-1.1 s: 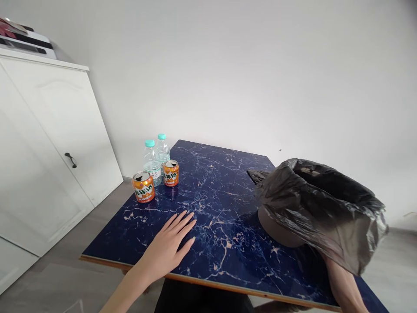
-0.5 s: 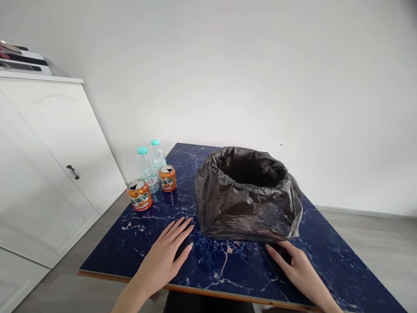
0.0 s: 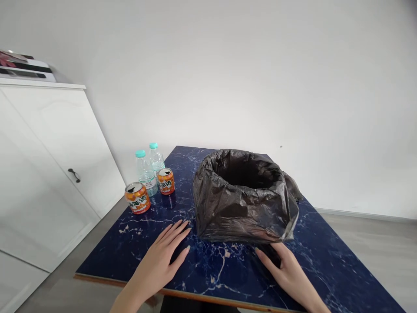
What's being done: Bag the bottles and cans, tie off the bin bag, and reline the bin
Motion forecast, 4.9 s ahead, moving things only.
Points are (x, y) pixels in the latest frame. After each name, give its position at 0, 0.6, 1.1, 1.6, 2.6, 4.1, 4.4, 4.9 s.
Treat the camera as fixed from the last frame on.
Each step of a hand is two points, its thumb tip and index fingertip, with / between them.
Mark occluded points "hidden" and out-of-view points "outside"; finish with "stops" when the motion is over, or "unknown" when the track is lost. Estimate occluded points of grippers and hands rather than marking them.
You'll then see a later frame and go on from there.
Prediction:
clear bottle with teal cap: (156, 162) (156, 162) (158, 162) (167, 135) (246, 166) (264, 176) stops
clear bottle with teal cap: (147, 174) (147, 174) (147, 174) (147, 174) (147, 174) (139, 155) (220, 60) (244, 163)
left hand: (188, 251)/(194, 227) (139, 181)/(139, 175) (160, 149)/(158, 144) (168, 127)/(167, 119) (249, 155)/(249, 146) (144, 139)/(140, 135) (186, 69)/(173, 38) (255, 150)/(253, 143)

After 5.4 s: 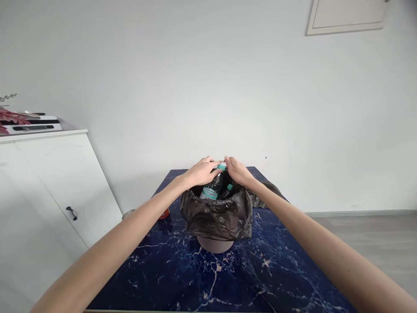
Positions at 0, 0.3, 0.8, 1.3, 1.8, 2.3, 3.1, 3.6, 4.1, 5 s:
black bin bag: (216, 211) (216, 211) (216, 211) (216, 211) (216, 211) (216, 211) (216, 211) (216, 211) (212, 205) (213, 180)
orange soda can: (164, 214) (164, 214) (161, 206) (160, 162) (216, 187) hidden hidden hidden hidden hidden
orange soda can: (130, 216) (130, 216) (130, 216) (130, 216) (130, 216) (130, 216) (193, 168) (218, 198) (218, 198) hidden
left hand: (223, 171)/(223, 166) (210, 165)/(211, 162) (168, 200)/(164, 190) (163, 163)/(155, 151) (225, 195)/(230, 168) (152, 217)/(144, 200) (198, 179)/(180, 133) (183, 176)/(182, 173) (182, 181)/(184, 184) (147, 173)/(141, 167)

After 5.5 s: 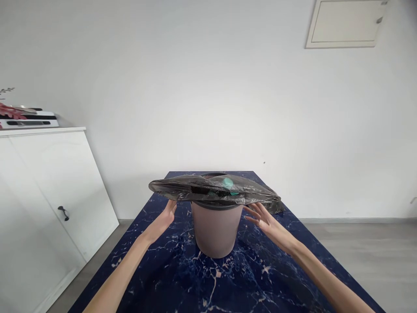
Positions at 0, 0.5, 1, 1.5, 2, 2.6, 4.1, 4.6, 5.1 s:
black bin bag: (215, 189) (216, 184) (221, 186) (224, 189) (224, 185) (230, 189) (223, 184) (222, 192) (226, 191)
left hand: (177, 210)/(182, 192) (186, 160)/(197, 155) (185, 151)/(185, 158) (210, 160)/(214, 169) (195, 151)/(197, 158) (239, 171)/(235, 174) (209, 145)/(210, 157) unknown
right hand: (257, 216)/(248, 198) (258, 158)/(242, 159) (259, 149)/(254, 159) (250, 137)/(245, 151) (245, 123)/(236, 144) (242, 121)/(234, 139) (242, 126)/(235, 140) (206, 183)/(206, 166) (218, 150)/(217, 160)

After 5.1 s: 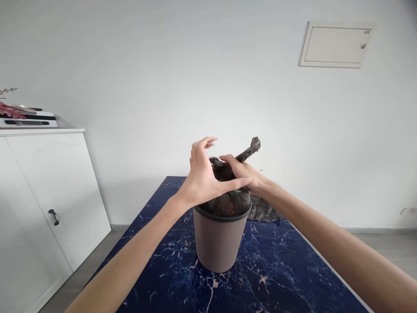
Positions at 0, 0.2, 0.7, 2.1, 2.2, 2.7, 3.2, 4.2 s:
black bin bag: (227, 198) (227, 197) (228, 194) (222, 189) (222, 189) (222, 192) (220, 195) (217, 197)
left hand: (247, 182)/(217, 139) (244, 181)/(215, 155) (235, 176)/(228, 174) (223, 149)/(231, 158) (232, 154)/(235, 163) (222, 159)/(217, 168) (208, 158)/(206, 167) (212, 173)/(207, 161)
right hand: (219, 158)/(218, 168) (224, 154)/(220, 164) (226, 158)/(223, 171) (241, 162)/(235, 165) (241, 161)/(235, 164) (236, 173)/(230, 163) (236, 186)/(238, 178) (236, 191)/(233, 183)

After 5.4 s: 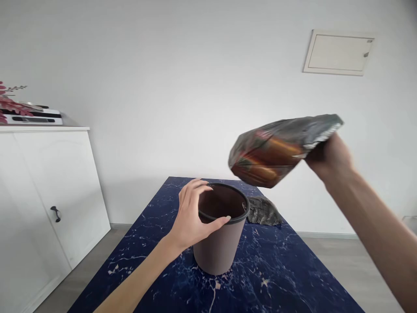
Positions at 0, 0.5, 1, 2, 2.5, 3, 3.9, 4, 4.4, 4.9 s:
taupe plastic waste bin: (219, 232) (216, 223) (202, 209) (197, 209) stops
black bin bag: hidden (306, 231) (295, 247) (291, 246) stops
flat folded black bin bag: (263, 211) (263, 211) (263, 211) (263, 211) (263, 211) (263, 211) (263, 211) (263, 211) (237, 214) (237, 214)
left hand: (225, 217)/(212, 192) (220, 219)/(212, 212) (206, 203)/(199, 198) (191, 236)/(170, 213) (191, 251)/(170, 226) (182, 275)/(176, 250) (183, 273)/(185, 268) stops

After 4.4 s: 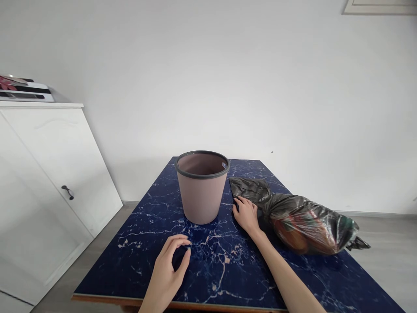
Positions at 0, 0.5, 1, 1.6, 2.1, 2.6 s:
flat folded black bin bag: (251, 192) (249, 192) (246, 193) (244, 201) (243, 252) (241, 266)
right hand: (236, 205)/(234, 199) (238, 202)/(235, 193) (237, 201)/(238, 196) (236, 215)/(235, 217) (221, 265)/(220, 265) (263, 265)/(274, 258)

